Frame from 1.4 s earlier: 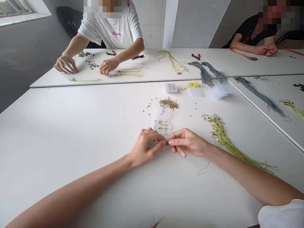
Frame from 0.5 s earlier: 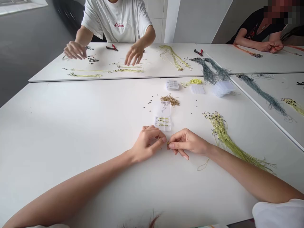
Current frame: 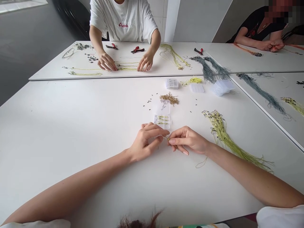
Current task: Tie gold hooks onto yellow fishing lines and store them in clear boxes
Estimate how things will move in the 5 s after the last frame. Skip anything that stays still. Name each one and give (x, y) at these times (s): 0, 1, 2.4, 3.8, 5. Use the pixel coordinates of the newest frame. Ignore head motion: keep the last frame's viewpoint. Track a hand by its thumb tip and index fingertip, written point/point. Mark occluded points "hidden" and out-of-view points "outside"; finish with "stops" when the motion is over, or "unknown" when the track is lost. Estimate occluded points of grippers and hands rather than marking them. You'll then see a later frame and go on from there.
yellow fishing line with gold hook: (168, 139) (166, 137) (168, 135) (167, 134) (168, 127)
left hand: (162, 137)/(170, 136) (163, 134)/(164, 140) (165, 134)/(168, 136) (166, 132)/(172, 134) (166, 130)/(166, 143)
right hand: (171, 143)/(170, 147) (169, 140)/(167, 141) (169, 136)/(169, 137) (166, 132)/(165, 133) (170, 129)/(170, 129)

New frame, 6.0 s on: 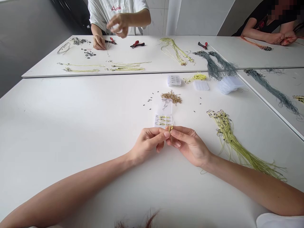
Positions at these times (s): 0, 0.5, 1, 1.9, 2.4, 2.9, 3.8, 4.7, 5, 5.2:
yellow fishing line with gold hook: (171, 129) (172, 129) (171, 129) (175, 124) (177, 123) (168, 133) (171, 130) stops
left hand: (171, 134)/(171, 145) (171, 134)/(172, 146) (170, 132)/(172, 144) (169, 134)/(174, 137) (168, 132)/(170, 138) (166, 133)/(166, 135) (169, 134)/(169, 138) (170, 138)/(173, 141) (170, 138)/(175, 141) (170, 134)/(175, 142)
right hand: (173, 132)/(168, 131) (172, 131)/(169, 131) (172, 130)/(169, 130) (177, 122)/(175, 123) (179, 119)/(178, 120) (169, 136)/(168, 136) (172, 129)/(171, 130) stops

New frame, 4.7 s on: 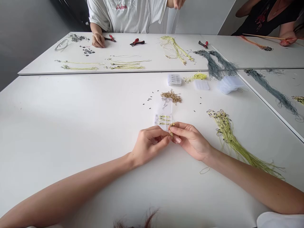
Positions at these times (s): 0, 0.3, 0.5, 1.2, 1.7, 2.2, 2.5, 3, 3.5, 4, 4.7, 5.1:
left hand: (170, 138)/(173, 141) (171, 138)/(175, 141) (170, 133)/(176, 141) (173, 133)/(175, 145) (171, 132)/(170, 146) (168, 131)/(166, 142) (169, 134)/(169, 143) (171, 136)/(171, 143) (171, 135)/(168, 141) (170, 137)/(171, 142) (171, 133)/(171, 147) (172, 133)/(178, 145)

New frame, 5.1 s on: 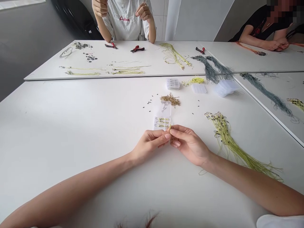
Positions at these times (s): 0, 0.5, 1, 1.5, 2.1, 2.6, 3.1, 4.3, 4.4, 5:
yellow fishing line with gold hook: (170, 131) (171, 131) (169, 131) (171, 132) (170, 142) (170, 145) (171, 146) (172, 144) (171, 143) (166, 135)
left hand: (171, 135)/(177, 145) (172, 134)/(176, 146) (171, 135)/(174, 146) (163, 134)/(166, 134) (166, 145)/(172, 136) (167, 151)/(174, 149) (169, 148)/(175, 148) (164, 145)/(171, 145) (164, 144)/(171, 145) (163, 137)/(167, 139)
right hand: (172, 131)/(170, 132) (172, 131)/(171, 131) (172, 133)/(170, 132) (172, 134)/(170, 136) (171, 143)/(170, 141) (172, 146)/(179, 140) (172, 148)/(180, 141) (170, 140)/(177, 151) (170, 138)/(177, 148) (170, 136)/(169, 137)

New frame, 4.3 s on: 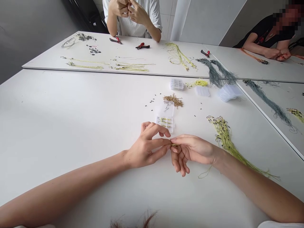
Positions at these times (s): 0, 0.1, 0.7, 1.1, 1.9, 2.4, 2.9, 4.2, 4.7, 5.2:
yellow fishing line with gold hook: (173, 145) (172, 144) (168, 136) (168, 135) (168, 137) (168, 136) stops
left hand: (166, 145)/(173, 147) (165, 144)/(172, 146) (165, 137)/(169, 140) (165, 137)/(168, 140) (164, 139)/(169, 141) (164, 137)/(168, 141) (163, 136)/(167, 140) stops
right hand: (172, 140)/(179, 152) (172, 139)/(179, 149) (172, 136)/(171, 138) (172, 138)/(169, 138) (170, 142)/(168, 138) (170, 139)/(167, 136) (171, 139)/(169, 134) (170, 138)/(171, 133) (171, 137)/(169, 135) (174, 134)/(171, 132)

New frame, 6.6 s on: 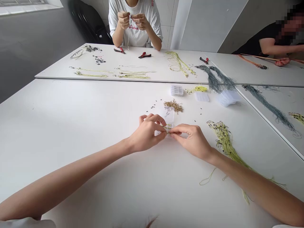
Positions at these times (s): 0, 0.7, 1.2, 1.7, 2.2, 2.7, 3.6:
left hand: (165, 133)/(168, 137) (165, 130)/(168, 135) (164, 131)/(167, 136) (162, 132)/(164, 138) (162, 133)/(161, 139) stops

